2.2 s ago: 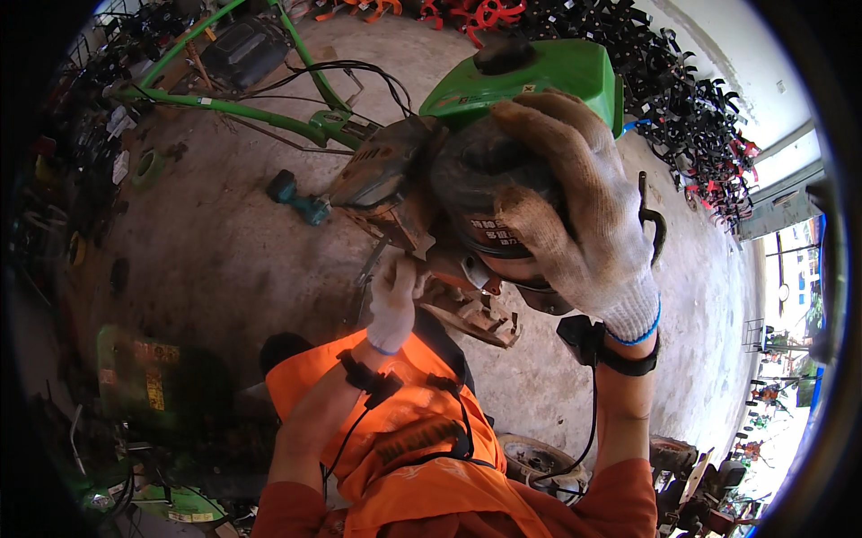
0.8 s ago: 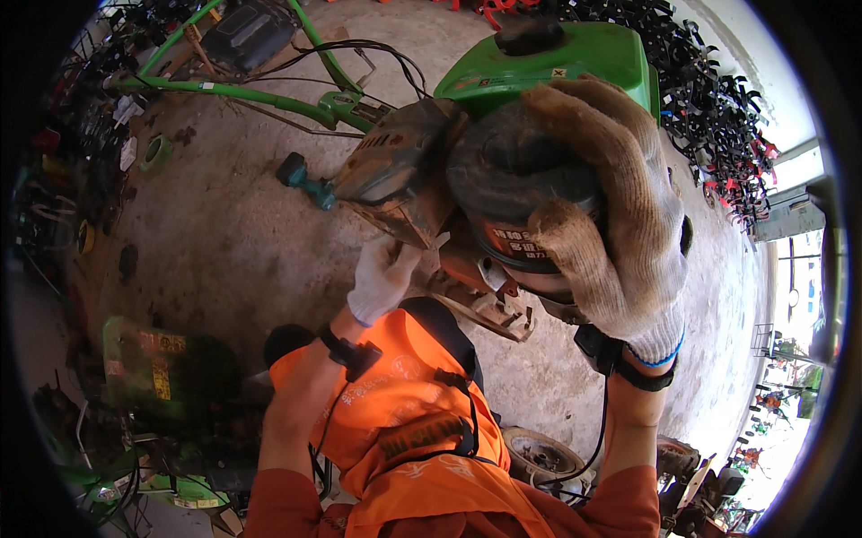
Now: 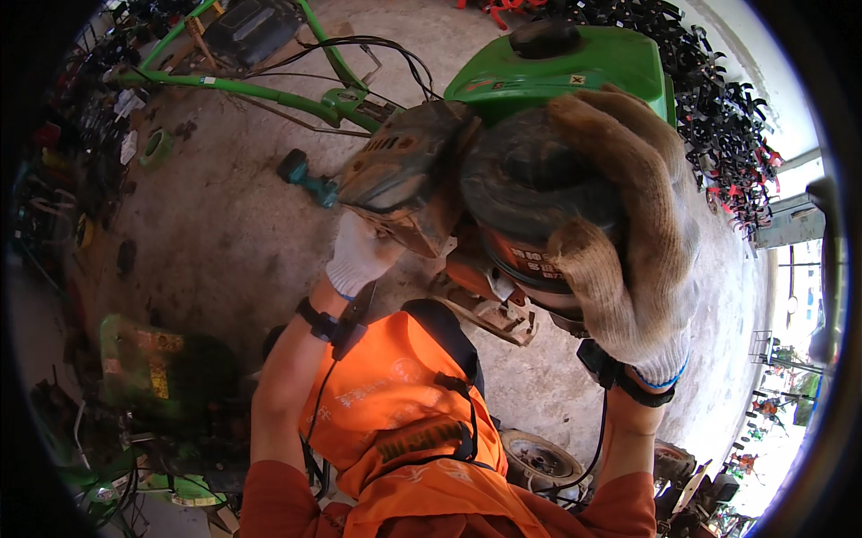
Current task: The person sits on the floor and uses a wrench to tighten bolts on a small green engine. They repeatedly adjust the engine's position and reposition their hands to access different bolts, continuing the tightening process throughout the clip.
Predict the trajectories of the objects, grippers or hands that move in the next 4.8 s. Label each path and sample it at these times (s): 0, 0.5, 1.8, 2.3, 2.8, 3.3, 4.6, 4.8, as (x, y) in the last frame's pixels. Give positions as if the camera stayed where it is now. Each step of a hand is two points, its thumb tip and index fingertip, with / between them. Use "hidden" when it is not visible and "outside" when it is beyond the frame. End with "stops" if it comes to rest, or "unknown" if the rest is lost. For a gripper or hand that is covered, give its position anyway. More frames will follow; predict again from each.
left hand: (408, 225)/(414, 205) (428, 259)/(436, 277) (410, 248)/(406, 252) (402, 229)/(415, 197) (453, 276)/(454, 293) (413, 254)/(410, 263) (411, 255)/(403, 267) (402, 251)/(397, 246)
right hand: (551, 242)/(572, 109) (541, 263)/(562, 122) (541, 259)/(572, 118) (547, 265)/(575, 113) (552, 261)/(575, 112) (542, 268)/(574, 112) stops

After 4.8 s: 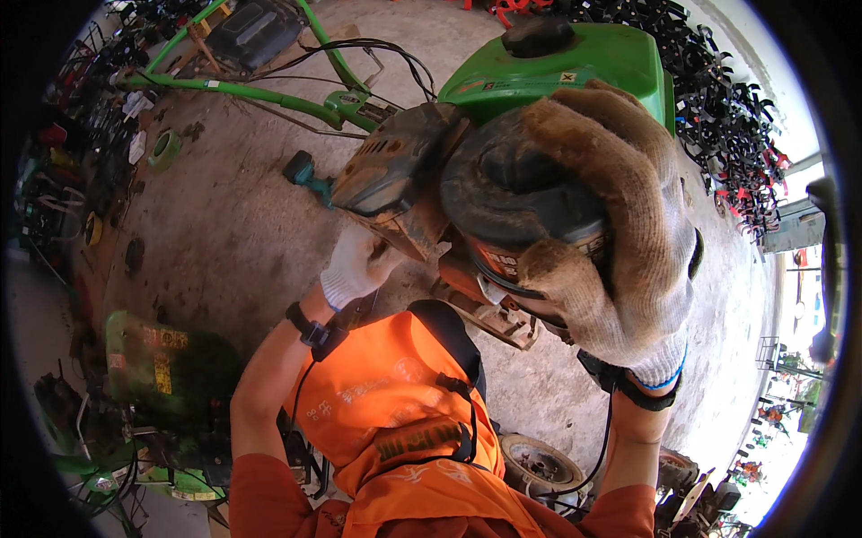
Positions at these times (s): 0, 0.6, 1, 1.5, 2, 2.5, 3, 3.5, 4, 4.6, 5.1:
dark metal wrench: hidden hidden (447, 261) (451, 267) (455, 272) (453, 267) (450, 262) (448, 257) (446, 256) (487, 324) (535, 300)
left hand: (401, 253)/(397, 248) (431, 260)/(431, 270) (437, 277)/(436, 302) (407, 228)/(406, 212) (450, 286)/(462, 316) (415, 254)/(411, 266) (405, 229)/(417, 213) (435, 268)/(434, 307) (439, 268)/(435, 290) (472, 357)/(486, 372) (537, 321)/(552, 339)
right hand: (514, 272)/(552, 116) (537, 247)/(569, 108) (542, 248)/(567, 109) (528, 259)/(563, 110) (517, 274)/(554, 112) (535, 254)/(566, 111) (531, 254)/(566, 109) (532, 267)/(563, 111) (576, 247)/(594, 94) (595, 241)/(621, 84) (595, 242)/(634, 85)

